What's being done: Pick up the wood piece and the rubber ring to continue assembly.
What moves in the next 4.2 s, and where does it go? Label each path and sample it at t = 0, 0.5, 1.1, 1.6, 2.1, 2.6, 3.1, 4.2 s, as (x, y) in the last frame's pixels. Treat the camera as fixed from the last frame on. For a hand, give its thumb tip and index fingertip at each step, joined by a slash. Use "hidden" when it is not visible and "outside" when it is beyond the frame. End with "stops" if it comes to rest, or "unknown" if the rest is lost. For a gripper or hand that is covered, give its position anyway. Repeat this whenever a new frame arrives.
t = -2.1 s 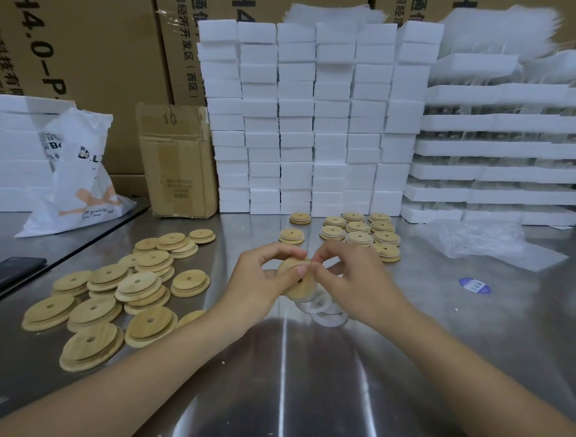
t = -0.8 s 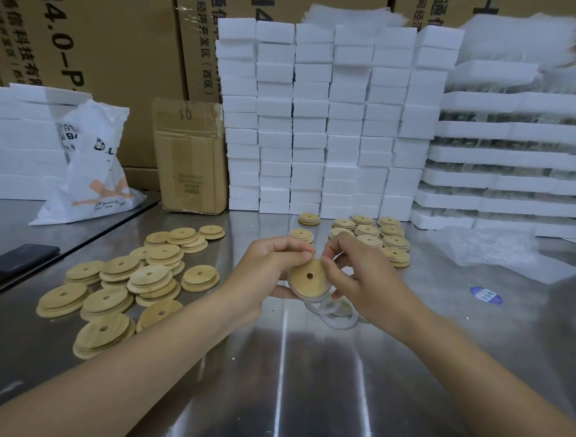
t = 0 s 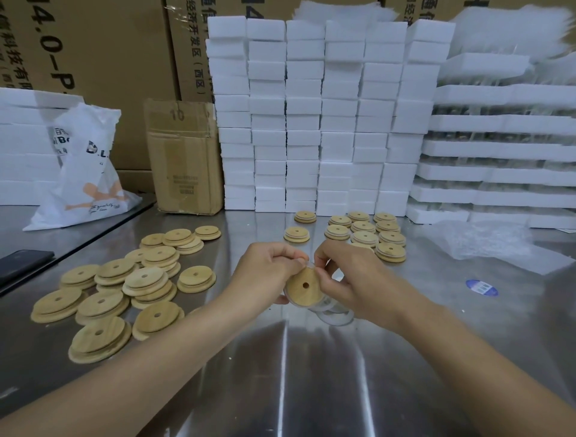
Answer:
round wooden lid: (305, 287) (313, 274) (308, 274) (306, 279) (308, 279) (305, 283) (295, 267) (305, 253)
translucent rubber ring: (306, 290) (315, 283) (308, 279) (305, 277) (306, 279) (304, 284) (295, 267) (305, 253)
left hand: (301, 258)/(309, 262) (311, 264)/(313, 248) (308, 263)/(310, 247) (305, 273)/(309, 253) (302, 250)/(306, 252) (301, 256)/(300, 257) (300, 254)/(297, 242) (297, 246)/(301, 237)
right hand: (314, 270)/(321, 275) (325, 256)/(328, 261) (326, 250)/(329, 258) (326, 252)/(328, 257) (322, 250)/(324, 258) (316, 255)/(317, 261) (316, 254)/(320, 262) (321, 252)/(326, 237)

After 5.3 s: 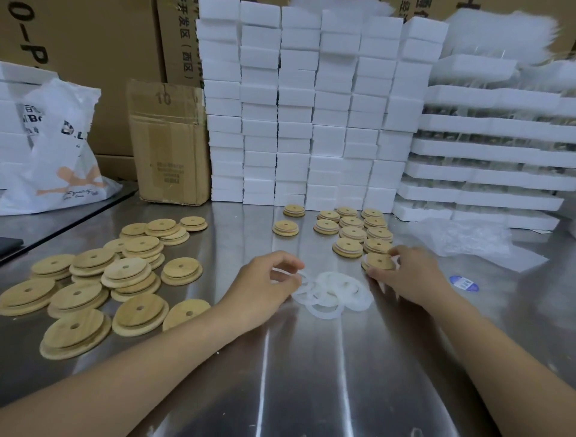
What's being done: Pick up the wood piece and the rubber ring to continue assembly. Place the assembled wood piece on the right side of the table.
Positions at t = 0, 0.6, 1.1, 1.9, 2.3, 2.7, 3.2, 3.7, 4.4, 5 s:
round wooden lid: (378, 263) (350, 245) stops
round wooden lid: (182, 270) (182, 270) (205, 269) (238, 266) (259, 264) (287, 263) (303, 276) (309, 271) (304, 266) (294, 252)
translucent rubber ring: (378, 263) (350, 245) stops
translucent rubber ring: hidden hidden hidden (320, 283) (303, 263) (299, 265) (301, 276) (308, 271) (304, 266) (294, 255)
left hand: (297, 274)/(304, 268) (293, 269)/(303, 271) (216, 261)/(221, 260) (244, 274)/(246, 249) (265, 281)/(268, 246) (289, 291)/(294, 248) (299, 280)/(317, 254) (303, 272)/(315, 259) (297, 263)/(309, 254) (282, 241)/(291, 234)
right hand: (365, 269)/(387, 256) (356, 265)/(353, 257) (299, 296)/(300, 280) (317, 276)/(303, 265) (315, 252)/(306, 245) (309, 250)/(306, 250) (307, 256)/(304, 256) (315, 250)/(314, 251) (322, 248)/(321, 253) (313, 254)/(316, 263)

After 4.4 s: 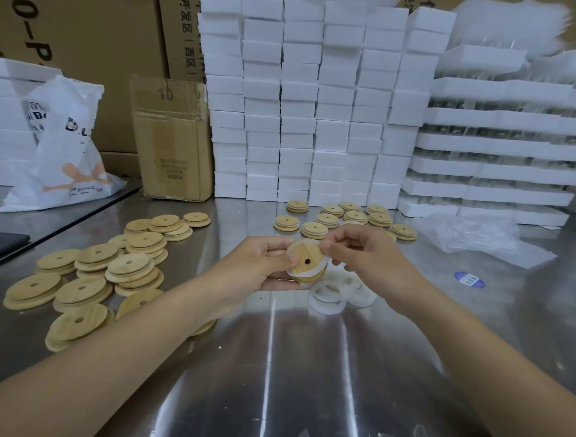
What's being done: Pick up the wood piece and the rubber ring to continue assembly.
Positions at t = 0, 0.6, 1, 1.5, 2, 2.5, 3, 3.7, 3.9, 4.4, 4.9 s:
round wooden lid: (306, 261) (296, 247) (297, 237) (303, 250) (305, 246) (296, 248) (298, 253) (289, 248) (300, 253) (376, 258) (361, 246)
translucent rubber ring: (307, 261) (297, 250) (297, 237) (301, 250) (305, 244) (296, 248) (298, 253) (290, 248) (300, 253) (376, 258) (361, 246)
left hand: (299, 258)/(312, 249) (284, 236)/(293, 230) (283, 227)/(289, 226) (310, 257)/(305, 218) (304, 252)/(309, 219) (305, 252)/(304, 231) (301, 245)/(303, 240) (291, 244)/(291, 237) (298, 247)/(295, 244) (304, 271)/(309, 261) (305, 275)/(313, 266)
right hand: (325, 244)/(324, 249) (316, 250)/(318, 258) (311, 250)/(316, 257) (316, 238)/(320, 242) (329, 237)/(332, 245) (311, 244)/(318, 246) (319, 240)/(322, 250) (309, 253)/(310, 244) (305, 260)/(308, 237) (378, 245)/(384, 243) (367, 261)/(365, 257)

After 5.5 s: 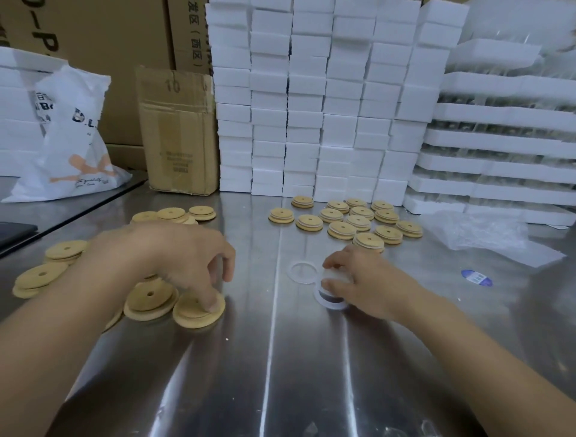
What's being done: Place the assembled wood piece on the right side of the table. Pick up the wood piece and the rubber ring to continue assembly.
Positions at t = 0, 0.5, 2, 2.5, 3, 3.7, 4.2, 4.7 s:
round wooden lid: (199, 308) (238, 298) (299, 246) (317, 257) (316, 259) (312, 250) (309, 235) (312, 237)
translucent rubber ring: (331, 296) (324, 293) (309, 255) (313, 264) (314, 259) (310, 249) (307, 232) (308, 234)
left hand: (218, 311)/(231, 284) (274, 287)/(277, 272) (288, 235)/(299, 239) (316, 254)/(323, 243) (309, 260)/(321, 239) (304, 246)/(314, 223) (298, 231)/(305, 210) (298, 238)/(303, 208)
right hand: (324, 276)/(323, 264) (319, 282)/(308, 278) (316, 241)/(312, 241) (313, 247)/(320, 247) (324, 244)/(326, 245) (328, 241)/(332, 241) (324, 237)/(327, 244) (322, 239)/(328, 245)

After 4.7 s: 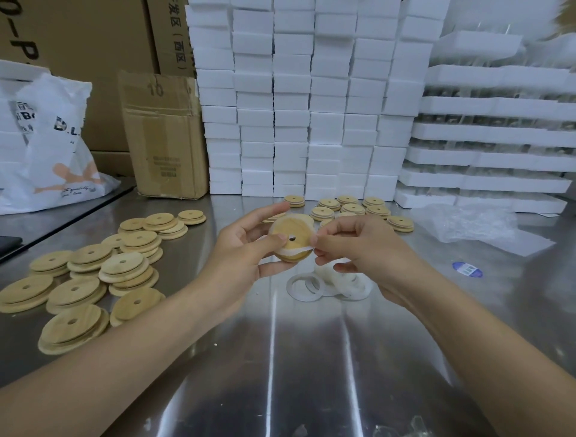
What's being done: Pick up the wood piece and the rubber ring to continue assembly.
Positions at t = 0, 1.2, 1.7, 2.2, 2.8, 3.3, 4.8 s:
round wooden lid: (292, 238) (290, 237) (285, 240) (289, 252) (287, 251) (286, 247) (292, 242)
translucent rubber ring: (293, 234) (291, 237) (285, 240) (289, 252) (288, 251) (286, 247) (292, 242)
left hand: (285, 238)/(289, 208) (290, 234)/(294, 209) (289, 242)/(296, 212) (296, 253)/(302, 226) (292, 250)/(296, 226) (291, 245)/(290, 224) (291, 242)/(288, 229)
right hand: (309, 238)/(315, 244) (310, 240)/(313, 248) (302, 243)/(311, 251) (308, 237)/(311, 241) (310, 240)/(313, 247) (303, 245)/(305, 253) (308, 242)/(314, 240)

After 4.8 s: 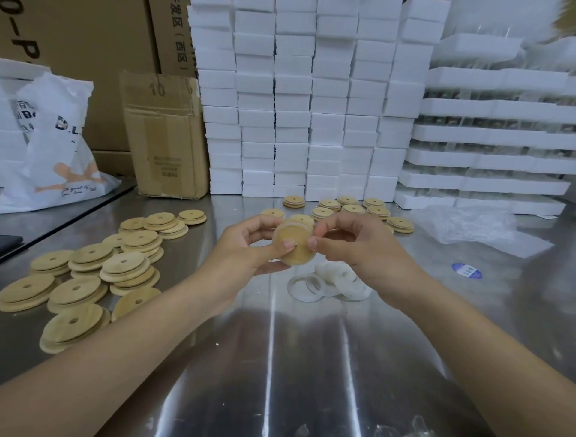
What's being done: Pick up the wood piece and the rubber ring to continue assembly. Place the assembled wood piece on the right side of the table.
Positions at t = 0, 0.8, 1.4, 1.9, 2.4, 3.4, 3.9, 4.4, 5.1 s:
round wooden lid: (294, 242) (298, 239) (353, 248) (386, 253) (371, 231) (371, 231) (371, 231) (371, 231) hidden
round wooden lid: (136, 303) (136, 303) (136, 303) (136, 303) (136, 303) (158, 303) (215, 285) (259, 258) (282, 250)
translucent rubber ring: (294, 242) (298, 239) (353, 248) (386, 253) (372, 232) (372, 232) (372, 232) hidden hidden
translucent rubber ring: hidden hidden hidden hidden (355, 287) (355, 287) (354, 286) (351, 274) (311, 259)
left hand: (292, 243)/(289, 229) (291, 240)/(297, 246) (278, 231)/(294, 224) (279, 235)/(300, 237) (294, 240)/(306, 252) (188, 302)/(196, 270) (232, 307)/(245, 274) (284, 259)/(275, 243) (275, 234)/(288, 233)
right hand: (309, 243)/(316, 241) (303, 257)/(302, 219) (352, 217)/(362, 242) (375, 257)/(394, 248) (369, 261)/(371, 245) (330, 250)/(338, 266) (342, 266)/(338, 264) (344, 259)/(345, 260) (317, 237)/(316, 241)

